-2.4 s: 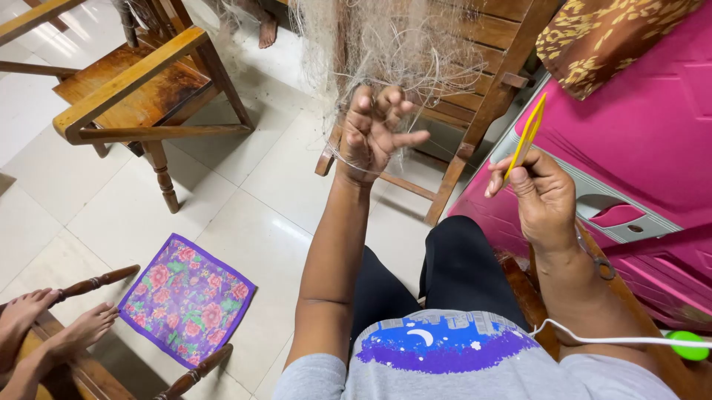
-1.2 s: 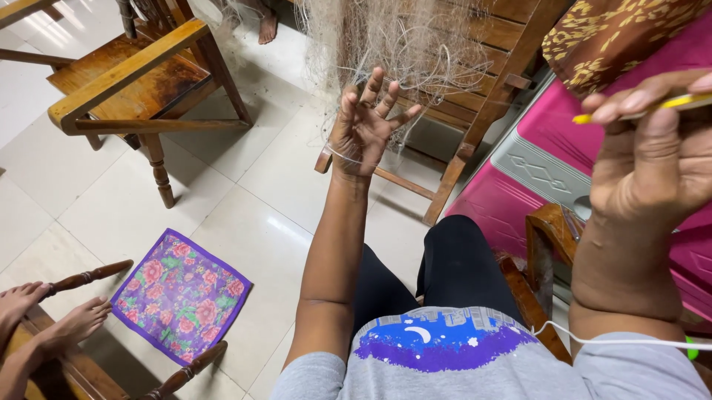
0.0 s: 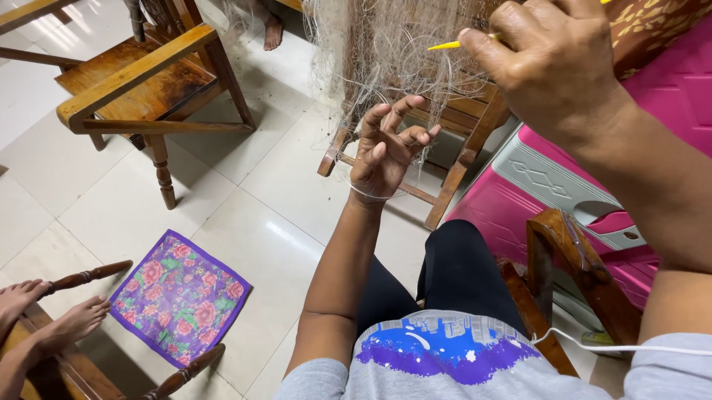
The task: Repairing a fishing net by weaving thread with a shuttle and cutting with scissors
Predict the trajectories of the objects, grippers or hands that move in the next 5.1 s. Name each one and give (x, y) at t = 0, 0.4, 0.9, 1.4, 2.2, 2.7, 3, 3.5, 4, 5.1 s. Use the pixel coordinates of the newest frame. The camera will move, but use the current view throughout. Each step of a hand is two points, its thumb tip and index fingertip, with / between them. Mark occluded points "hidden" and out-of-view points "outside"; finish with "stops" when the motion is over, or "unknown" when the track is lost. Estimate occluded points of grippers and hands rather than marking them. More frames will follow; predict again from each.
yellow netting shuttle: (517, 31) (470, 53) (363, 217) (371, 273) (459, 120) (452, 115) (445, 117) (411, 192) (452, 170) (401, 197)
left hand: (385, 148)/(385, 109) (397, 152)/(381, 129) (409, 143)/(381, 122) (378, 170)/(374, 115) (408, 149)/(381, 125) (373, 119)/(390, 129) (383, 121)/(398, 118) (397, 119)/(398, 119) (420, 119)/(396, 118) (355, 119)/(366, 123)
right hand: (480, 25)/(469, 35) (454, 57)/(440, 72) (349, 255)/(356, 245) (356, 314)/(350, 304) (445, 108)/(438, 93) (444, 114)/(432, 107) (421, 122)/(411, 111) (385, 239)/(384, 239) (446, 145)/(439, 120) (388, 193)/(374, 160)

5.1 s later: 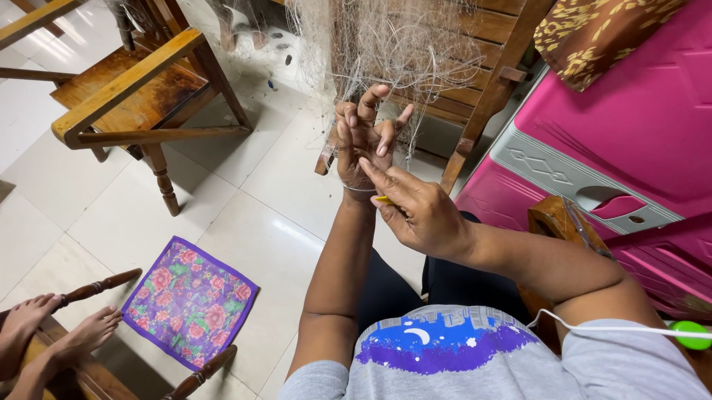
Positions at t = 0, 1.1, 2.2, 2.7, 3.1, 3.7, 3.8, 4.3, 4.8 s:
yellow netting shuttle: (389, 200) (430, 202) (483, 119) (458, 77) (471, 40) (450, 48) (448, 49) (389, 71) (551, 63)
translucent fishing net: (387, 50) (389, 50) (384, 38) (380, 31) (379, 32) (376, 34) (374, 34) (374, 31) (385, 38)
left hand: (339, 121)/(351, 124) (351, 124)/(349, 124) (397, 82)/(353, 89) (398, 83)/(359, 87) (389, 72)/(356, 87) (388, 74)/(359, 89) (390, 73)/(358, 90) (386, 75)/(359, 89) (388, 68)/(357, 84)
right hand: (376, 196)/(359, 163) (397, 203)/(369, 173) (426, 106)/(411, 106) (403, 62)/(389, 53) (446, 30)/(432, 20) (418, 42)/(419, 30) (420, 43)/(422, 32) (380, 66)/(380, 58) outside/(592, 8)

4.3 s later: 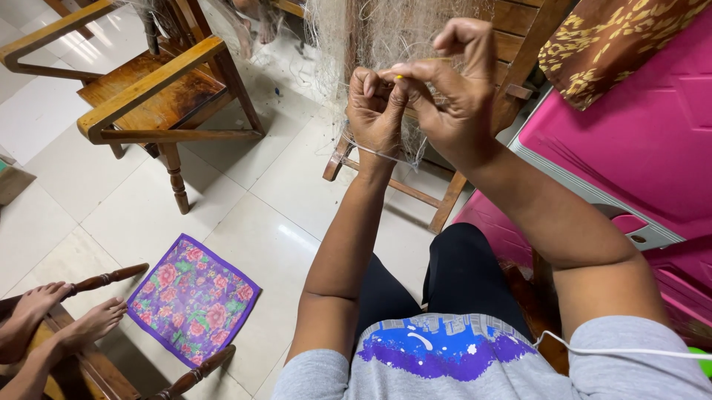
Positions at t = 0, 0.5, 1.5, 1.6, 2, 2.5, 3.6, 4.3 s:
yellow netting shuttle: (405, 79) (560, 77) (502, 150) (486, 174) (487, 164) (499, 164) (452, 61) (411, 89)
translucent fishing net: (392, 42) (402, 49) (402, 50) (401, 49) (401, 51) (388, 59) stops
left hand: (401, 84)/(374, 96) (403, 77)/(372, 91) (409, 68)/(374, 84) (411, 70)/(374, 87) (330, 137)/(364, 102) (301, 158)/(325, 94) (341, 139)/(365, 106) (358, 138)/(379, 107)
right hand: (397, 74)/(397, 66) outside/(600, 27) (452, 151)/(438, 146) (439, 173)/(425, 166) (449, 181)/(414, 176) (457, 182)/(424, 170) (400, 71)/(398, 88) (399, 130)/(388, 123)

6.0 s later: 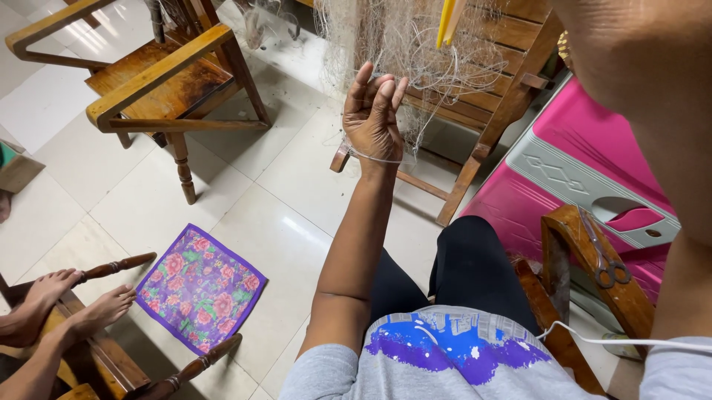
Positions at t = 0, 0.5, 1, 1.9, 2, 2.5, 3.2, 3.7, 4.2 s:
yellow netting shuttle: hidden hidden (413, 25) (448, 48) (439, 50) (432, 38) (409, 223) (450, 185) (456, 192)
translucent fishing net: (407, 47) (410, 50) (399, 54) (392, 42) (391, 42) (393, 41) (406, 43) (407, 49) (407, 53)
left hand: (389, 87)/(369, 66) (407, 92)/(384, 71) (387, 84)/(368, 56) (390, 81)/(379, 51) (389, 80)/(384, 50) (397, 76)/(393, 45) (397, 76)/(384, 46) (404, 87)/(391, 57) (401, 111)/(381, 73)

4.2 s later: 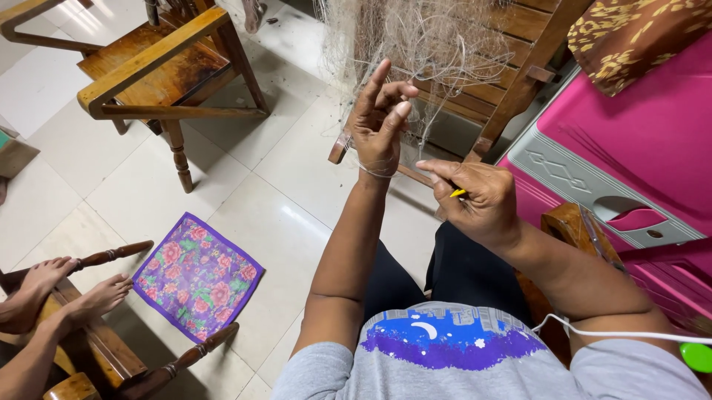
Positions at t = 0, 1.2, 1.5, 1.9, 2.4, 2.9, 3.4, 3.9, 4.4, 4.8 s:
yellow netting shuttle: (461, 191) (454, 71) (455, 75) (454, 74) (481, 84) (542, 119) (536, 124) (528, 137) (514, 154) (500, 182)
left hand: (406, 104)/(385, 64) (413, 95)/(397, 65) (412, 94)/(394, 62) (413, 96)/(396, 65) (379, 89)/(373, 54) (388, 84)/(376, 49) (408, 97)/(374, 50) (393, 85)/(382, 53) (413, 77)/(386, 41) (396, 107)/(382, 106)
right hand: (437, 177)/(422, 165) (409, 72)/(410, 72) (414, 65)/(417, 78) (418, 65)/(419, 81) (445, 69)/(437, 52) (488, 104)/(469, 106) (484, 107)/(464, 108) (484, 117)/(461, 119) (474, 131)/(454, 135) (460, 164)/(443, 161)

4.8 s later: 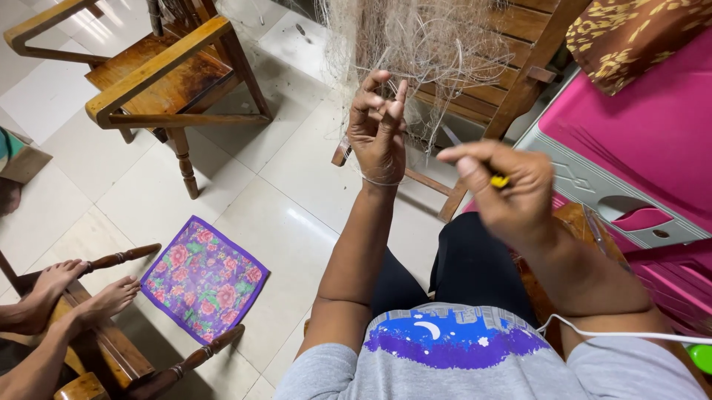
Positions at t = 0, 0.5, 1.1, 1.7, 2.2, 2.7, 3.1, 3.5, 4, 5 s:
yellow netting shuttle: (500, 180) (428, 218) (432, 102) (436, 99) (423, 105) (416, 105) (413, 102) (401, 97) (475, 74) (500, 103)
left hand: (397, 107)/(383, 107) (404, 115)/(370, 130) (367, 117)/(373, 130) (374, 112)/(373, 127) (369, 113)/(378, 126) (362, 109)/(380, 123) (358, 104)/(405, 96) (377, 103)/(394, 121) (376, 94)/(382, 122) (414, 93)/(380, 123)
right hand: (459, 162)/(443, 159) (397, 206)/(383, 181) (423, 88)/(416, 86) (429, 87)/(425, 82) (417, 94)/(418, 91) (419, 96)/(421, 96) (410, 103)/(414, 88) (391, 98)/(394, 89) (472, 80)/(471, 70) (458, 97)/(441, 103)

